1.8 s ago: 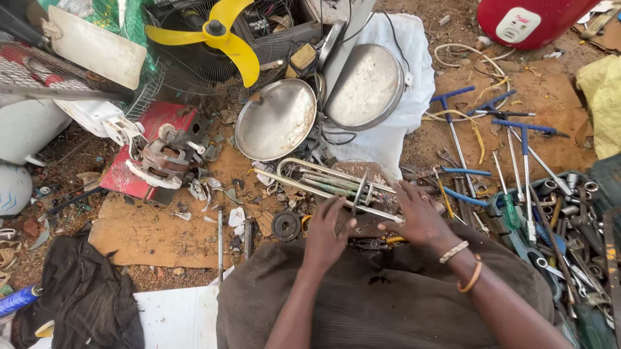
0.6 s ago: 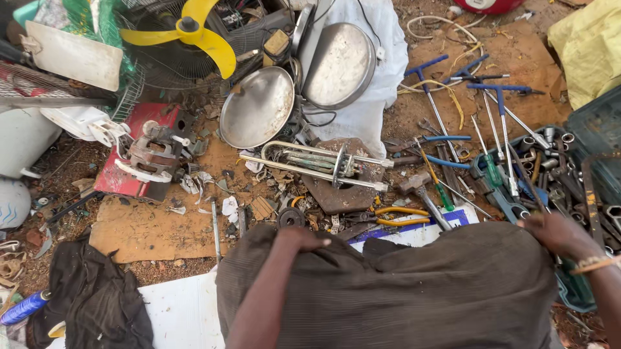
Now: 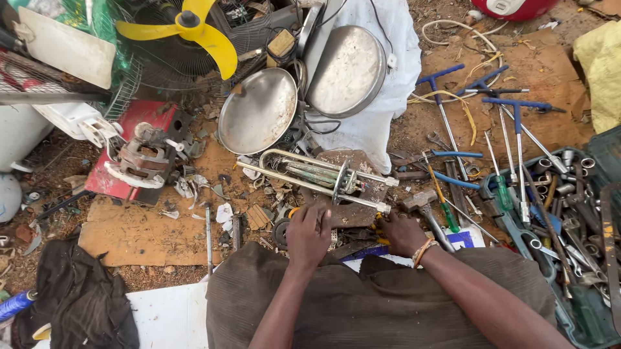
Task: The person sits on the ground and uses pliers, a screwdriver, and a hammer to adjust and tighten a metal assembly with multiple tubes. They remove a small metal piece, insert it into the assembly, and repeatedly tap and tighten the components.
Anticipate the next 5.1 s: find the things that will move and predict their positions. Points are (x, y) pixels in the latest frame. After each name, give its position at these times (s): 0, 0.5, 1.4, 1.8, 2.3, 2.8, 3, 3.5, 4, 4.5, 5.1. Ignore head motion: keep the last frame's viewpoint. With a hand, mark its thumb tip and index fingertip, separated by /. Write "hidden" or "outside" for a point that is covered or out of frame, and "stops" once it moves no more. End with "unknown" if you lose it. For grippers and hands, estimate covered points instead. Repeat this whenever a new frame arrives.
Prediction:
metal heating element with tubes and round flange: (318, 178) (311, 175) (307, 174) (307, 172) (305, 172) (305, 172) (306, 171) (319, 176) (325, 180) stops
yellow-handled pliers: (381, 233) (442, 230) (427, 207) (418, 206) (420, 208) (423, 218) (422, 214) stops
left hand: (329, 212)/(323, 204) (350, 198)/(361, 179) (354, 196)/(361, 180) (352, 196)/(361, 180) (343, 198)/(362, 178) (345, 199)/(363, 161) (354, 199)/(360, 161) (310, 208)/(312, 158) (319, 197)/(314, 173) (321, 184)/(317, 170) (327, 201)/(316, 176)
right hand: (387, 241)/(377, 217) (449, 241)/(436, 232) (414, 209)/(408, 193) (411, 213)/(401, 193) (417, 216)/(411, 196) (406, 218)/(427, 238) (406, 227)/(434, 235) (410, 231)/(433, 235) (410, 229)/(432, 232) (417, 224)/(431, 226) (430, 215)/(418, 196)

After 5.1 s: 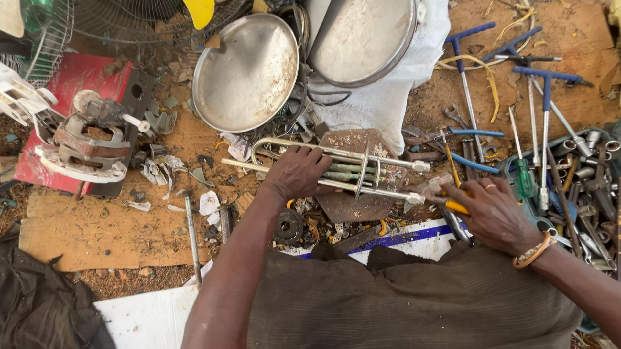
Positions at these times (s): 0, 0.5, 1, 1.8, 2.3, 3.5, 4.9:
yellow-handled pliers: (453, 206) (498, 217) stops
right hand: (454, 205)/(439, 182) (389, 178)/(396, 191) (391, 179)/(389, 178) (392, 184)/(389, 182) (392, 185)/(391, 177) (394, 182)/(392, 178) (398, 179)/(394, 176)

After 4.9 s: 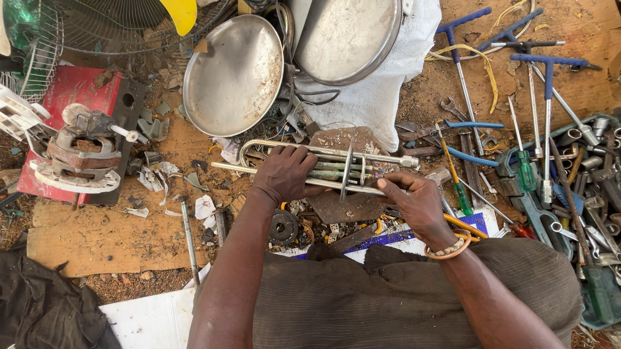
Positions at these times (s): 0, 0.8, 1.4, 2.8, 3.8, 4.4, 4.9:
metal heating element with tubes and round flange: (322, 168) (322, 169) (322, 168) (323, 170) (275, 156) (270, 165) (244, 159)
small metal piece: hidden hidden hidden (401, 186) (412, 155) hidden hidden
left hand: (327, 191)/(310, 161) (327, 190)/(310, 161) (326, 192)/(313, 159) (324, 191)/(308, 162) (278, 186)/(248, 173) (275, 190)/(252, 172) (263, 176)/(234, 174)
right hand: (382, 183)/(378, 179) (382, 181)/(381, 180) (382, 184)/(380, 181) (406, 185)/(404, 190) (417, 153)/(419, 143) (483, 132)/(487, 130) (528, 129)/(527, 129)

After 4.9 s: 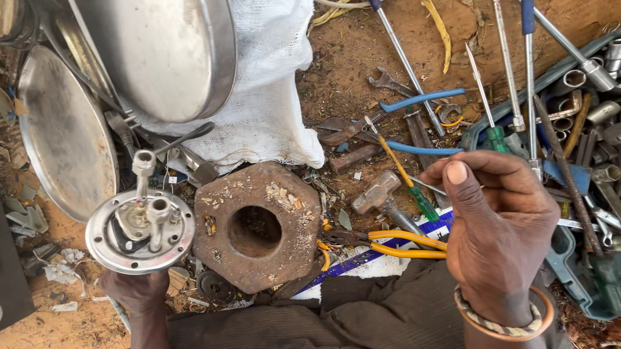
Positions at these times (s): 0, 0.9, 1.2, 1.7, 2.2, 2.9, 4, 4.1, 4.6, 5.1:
metal heating element with tubes and round flange: (140, 231) (152, 221) (159, 208) (158, 202) (148, 243) stops
yellow-handled pliers: (393, 242) (393, 242) (393, 242) (393, 242) (393, 242) (393, 242) (375, 247) (367, 234) (391, 221) (414, 215)
small metal piece: hidden hidden (333, 177) (432, 275) (356, 329) (271, 259) (271, 237) (274, 235) (263, 246) (281, 238)
left hand: (165, 249)/(140, 245) (171, 248)/(150, 240) (175, 234)/(144, 218) (188, 234)/(153, 231) (216, 325)/(210, 306) (273, 267)/(268, 257) (264, 244)/(263, 231) (268, 245)/(267, 228) (256, 256)/(258, 238) (283, 244)/(275, 233)
right hand: (457, 170)/(459, 162) (321, 172)/(313, 168) (343, 182)/(332, 171) (443, 289)/(438, 256) (382, 341)/(369, 333) (341, 227)/(347, 213) (369, 245)/(376, 217) (374, 241)/(373, 212) (391, 238)/(388, 202) (519, 296)/(558, 260)

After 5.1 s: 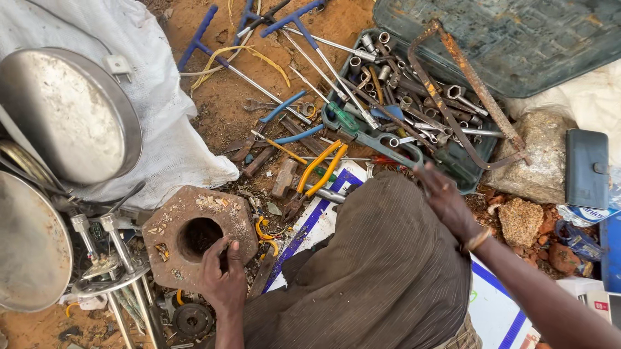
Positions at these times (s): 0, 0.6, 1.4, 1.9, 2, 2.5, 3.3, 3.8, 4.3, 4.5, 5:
small metal piece: (232, 238) (270, 243) (240, 232) hidden hidden hidden (181, 262) (180, 259) (186, 255) stops
long red-handled screwdriver: hidden hidden hidden (426, 133) (402, 163) (351, 196) (278, 237) (254, 245) (279, 209) (272, 209) (279, 202)
left hand: (235, 242)/(226, 237) (273, 250)/(266, 240) (246, 238)/(238, 222) (249, 250)/(245, 231) (246, 249)/(243, 227) (249, 238)/(243, 225) (180, 269)/(182, 268) (179, 266)/(180, 267) (186, 262)/(181, 263) (189, 263)/(187, 262) (189, 271)/(183, 260)
right hand: (404, 193)/(408, 158) (371, 159)/(358, 146) (385, 164)/(376, 151) (430, 173)/(421, 148) (419, 186)/(410, 163) (377, 211)/(368, 186) (308, 248)/(289, 223) (281, 255)/(265, 234) (305, 208)/(304, 195) (278, 200)/(284, 192) (297, 204)/(293, 191)

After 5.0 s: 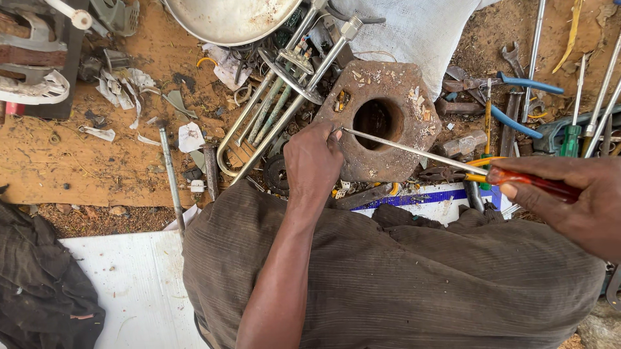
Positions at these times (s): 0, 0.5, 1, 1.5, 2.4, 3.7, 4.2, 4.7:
long red-handled screwdriver: (477, 171) (461, 168) (461, 172) (461, 167) (486, 146) (494, 123) (494, 115) (494, 97)
right hand: (507, 191)/(502, 175) (496, 194)/(494, 169) (492, 213)/(472, 168) (498, 205)/(473, 161) (594, 126)/(584, 103) (442, 131)/(462, 109) (444, 113)/(456, 99) (438, 99)/(448, 89)

